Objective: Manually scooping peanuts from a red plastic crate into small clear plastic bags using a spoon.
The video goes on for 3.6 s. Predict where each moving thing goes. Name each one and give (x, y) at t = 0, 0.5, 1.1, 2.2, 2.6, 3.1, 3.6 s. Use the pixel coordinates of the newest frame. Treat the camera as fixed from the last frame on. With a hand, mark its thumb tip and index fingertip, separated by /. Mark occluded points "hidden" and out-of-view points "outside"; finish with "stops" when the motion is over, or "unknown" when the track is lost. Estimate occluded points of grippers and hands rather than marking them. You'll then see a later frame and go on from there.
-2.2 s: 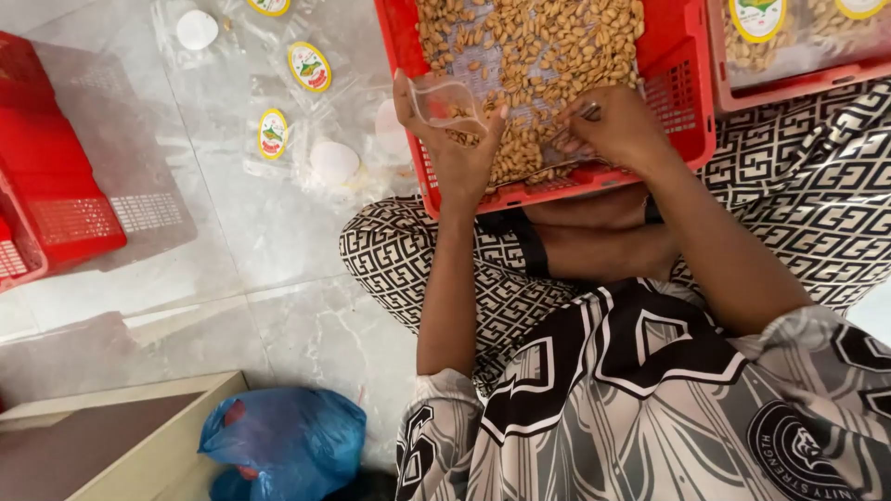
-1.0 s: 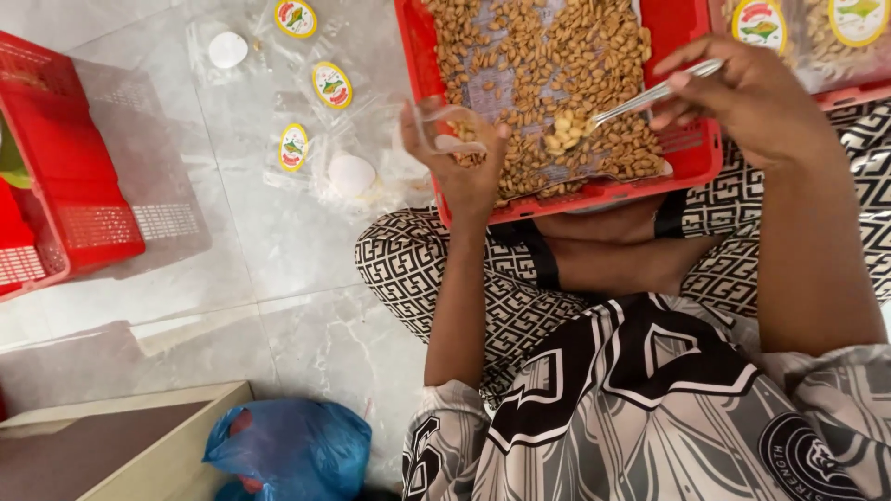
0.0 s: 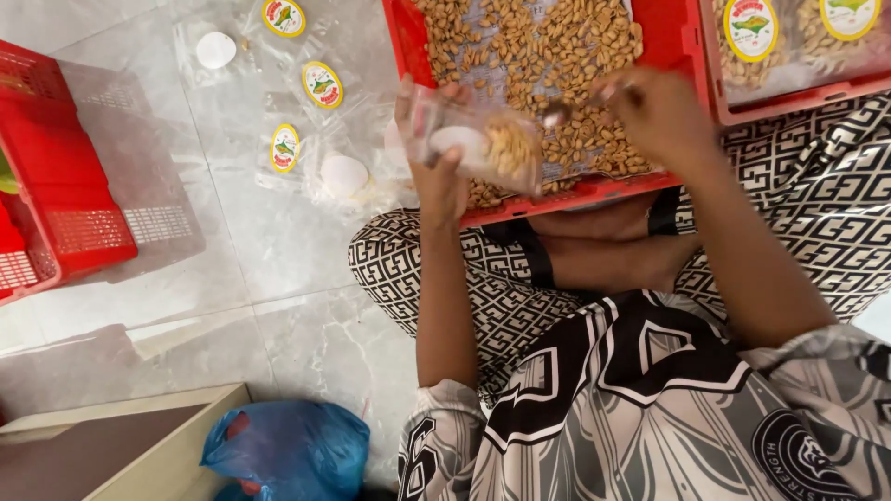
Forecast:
clear zip pouch with yellow oval label: (476, 142) (444, 130) (439, 136) (480, 148) (458, 165) (435, 135) (440, 128)
metal spoon: (585, 104) (523, 151) (596, 124) (617, 119) (562, 157) (527, 158) (597, 133)
left hand: (457, 151)/(410, 79) (457, 127)/(378, 95) (485, 126)/(381, 97) (430, 164)/(460, 103) (381, 174)/(419, 106) (446, 133)/(372, 93) (482, 128)/(401, 89)
right hand: (613, 92)/(594, 89) (528, 148)/(514, 153) (630, 108)/(612, 96) (640, 112)/(618, 105) (556, 168)/(547, 167) (542, 151)/(529, 154) (628, 119)/(611, 109)

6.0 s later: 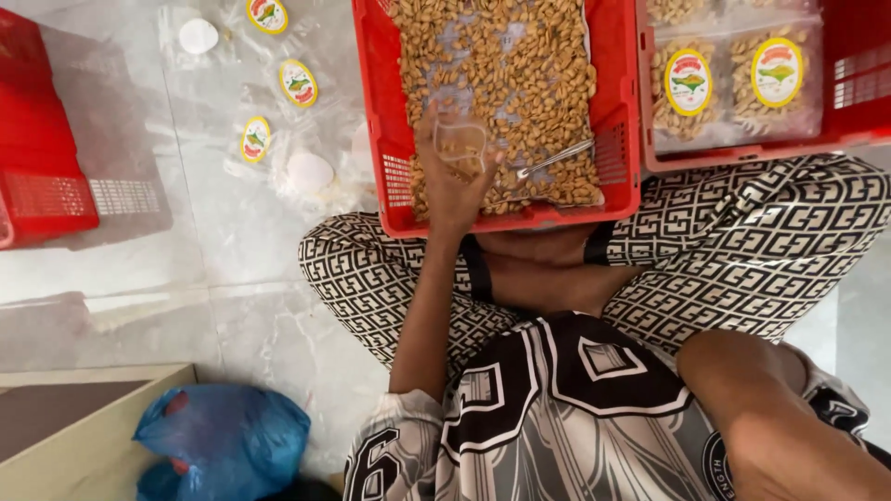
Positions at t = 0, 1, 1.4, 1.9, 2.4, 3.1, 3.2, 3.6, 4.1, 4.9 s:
clear zip pouch with yellow oval label: (461, 147) (539, 121) (531, 122) (555, 135) (562, 137) (546, 176) (545, 180) (541, 180) stops
left hand: (499, 153)/(427, 102) (526, 149)/(495, 109) (542, 168)/(525, 137) (557, 194)/(543, 161) (559, 202)/(551, 166) (544, 162)/(542, 155) (540, 156)/(538, 152) (534, 156)/(531, 155) (502, 151)/(517, 168) (527, 152)/(532, 158)
right hand: (755, 220)/(810, 153) (540, 171)/(541, 139) (533, 163)/(541, 148) (547, 145)/(543, 135) (561, 121)/(558, 125) (548, 152)/(540, 141) (543, 156)/(534, 145) (532, 161)/(530, 152) (546, 135)/(542, 164) (544, 139)/(548, 167)

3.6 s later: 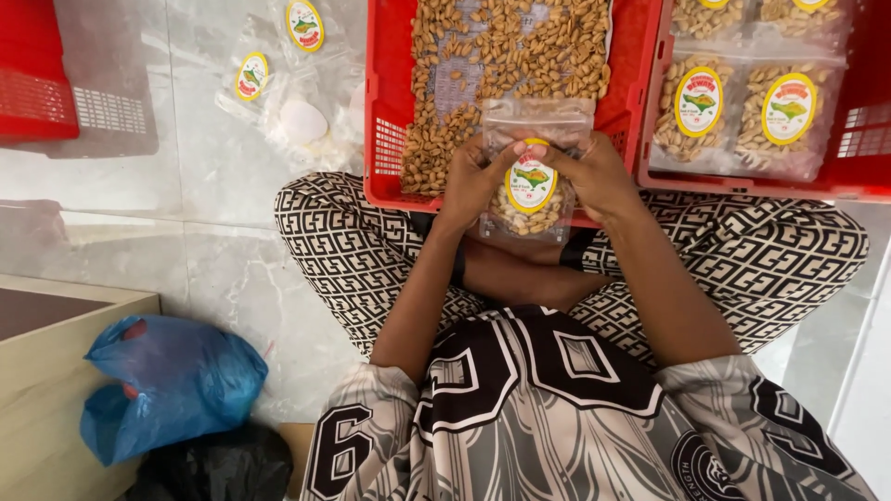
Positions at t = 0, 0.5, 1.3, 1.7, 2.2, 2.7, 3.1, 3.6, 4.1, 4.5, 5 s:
clear zip pouch with yellow oval label: (532, 170) (530, 167) (529, 168) (511, 146) (526, 126) (539, 131) (540, 124) (540, 104) (538, 99) (542, 97) (551, 111)
left hand: (530, 144)/(527, 143) (500, 133)/(512, 154) (524, 138)/(528, 145) (474, 123)/(477, 119) (534, 148)/(520, 121) (532, 157)/(517, 113) (532, 151)/(528, 126) (527, 138)/(515, 112) (536, 154)/(518, 112) (536, 145)/(527, 127) (535, 150)/(520, 112)
right hand: (527, 149)/(526, 139) (547, 125)/(537, 154) (544, 128)/(543, 159) (512, 171)/(511, 164) (531, 135)/(524, 147) (538, 150)/(539, 130) (539, 138)/(534, 132) (527, 152)/(525, 132) (531, 151)/(530, 135) (532, 147)/(533, 132) (540, 142)/(537, 130)

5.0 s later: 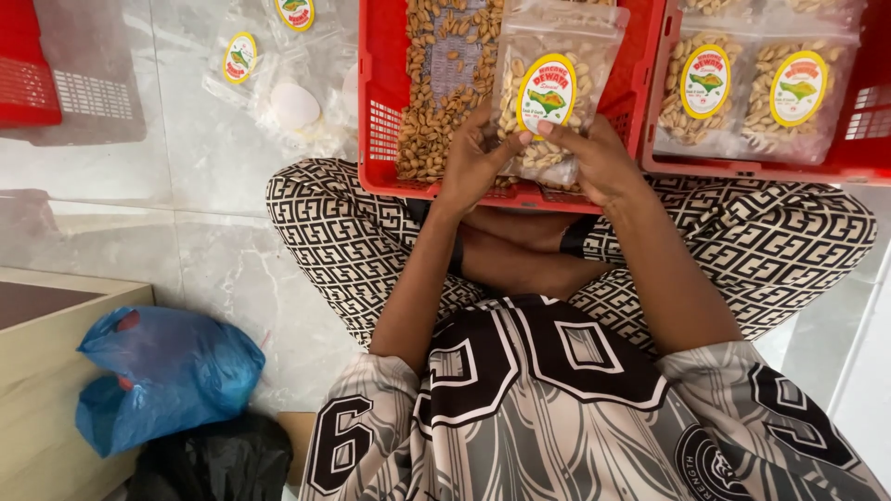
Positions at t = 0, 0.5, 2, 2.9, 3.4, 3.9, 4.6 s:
clear zip pouch with yellow oval label: (551, 92) (545, 99) (541, 121) (535, 147) (534, 163) stops
left hand: (534, 134)/(520, 94) (536, 123)/(525, 89) (535, 136)/(528, 128) (527, 142)/(533, 131) (526, 127)/(535, 119) stops
right hand: (540, 125)/(536, 112) (530, 127)/(526, 116) (547, 112)/(536, 124) (555, 110)/(547, 135) (549, 109)/(548, 136) (536, 119)/(537, 126) (538, 115)/(537, 120)

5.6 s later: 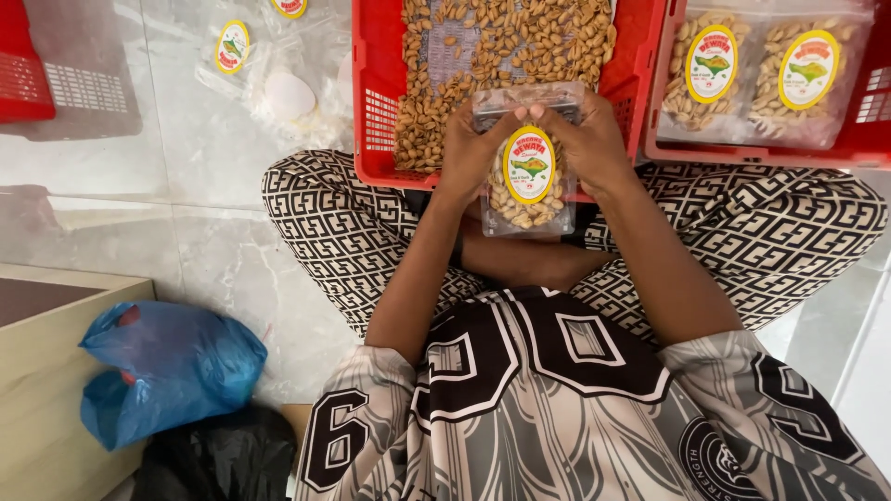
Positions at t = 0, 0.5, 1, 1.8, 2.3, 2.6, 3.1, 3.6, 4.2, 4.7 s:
clear zip pouch with yellow oval label: (528, 160) (527, 155) (528, 151) (526, 144) (527, 148) (532, 151) (531, 155) (523, 128) (526, 131) (553, 101)
left hand: (523, 111)/(523, 110) (514, 108)/(515, 97) (506, 104)/(513, 100) (491, 95)/(491, 122) (485, 96)/(487, 125) (504, 109)/(506, 102) (506, 105)/(514, 117) (475, 89)/(497, 100) (518, 115)/(512, 87) (542, 139)/(541, 125)
right hand: (531, 108)/(533, 101) (542, 102)/(542, 96) (551, 93)/(550, 97) (562, 81)/(558, 90) (563, 85)/(568, 101) (544, 107)/(546, 108) (544, 100)/(547, 108) (521, 135)/(527, 134) (517, 136)/(517, 132) (554, 87)/(541, 103)

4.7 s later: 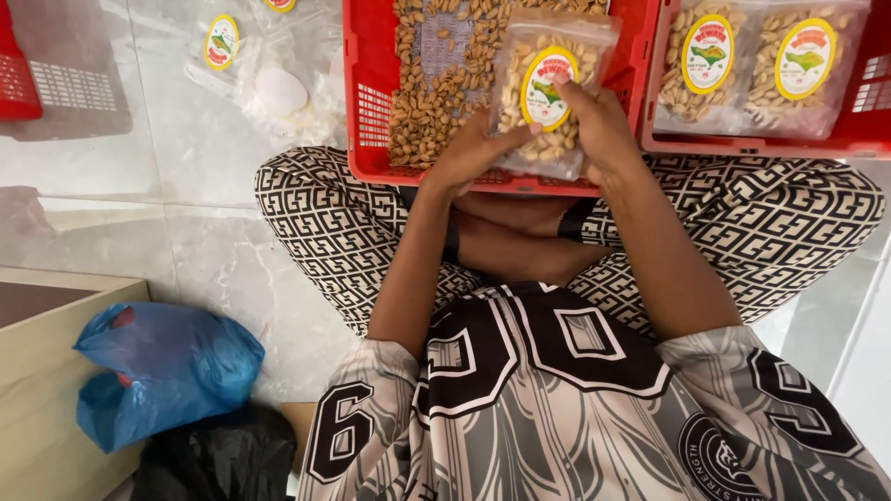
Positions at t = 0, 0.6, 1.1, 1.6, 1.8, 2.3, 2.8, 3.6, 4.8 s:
clear zip pouch with yellow oval label: (550, 95) (542, 72) (550, 85) (529, 109) (535, 118) (529, 133) (524, 131) (540, 98) (533, 58)
left hand: (539, 134)/(538, 119) (522, 117)/(517, 87) (529, 146)/(525, 117) (522, 122)/(525, 103) (527, 129)/(523, 113) (524, 117)/(535, 110) (506, 98)/(518, 89) (535, 128)/(535, 107) (514, 106)/(484, 50)
right hand: (551, 80)/(538, 97) (530, 111)/(535, 91) (542, 95)/(534, 91) (528, 107)/(569, 96) (534, 100)/(542, 87) (523, 111)/(527, 95) (523, 114)/(525, 105) (544, 85)/(537, 101) (553, 85)/(545, 98)

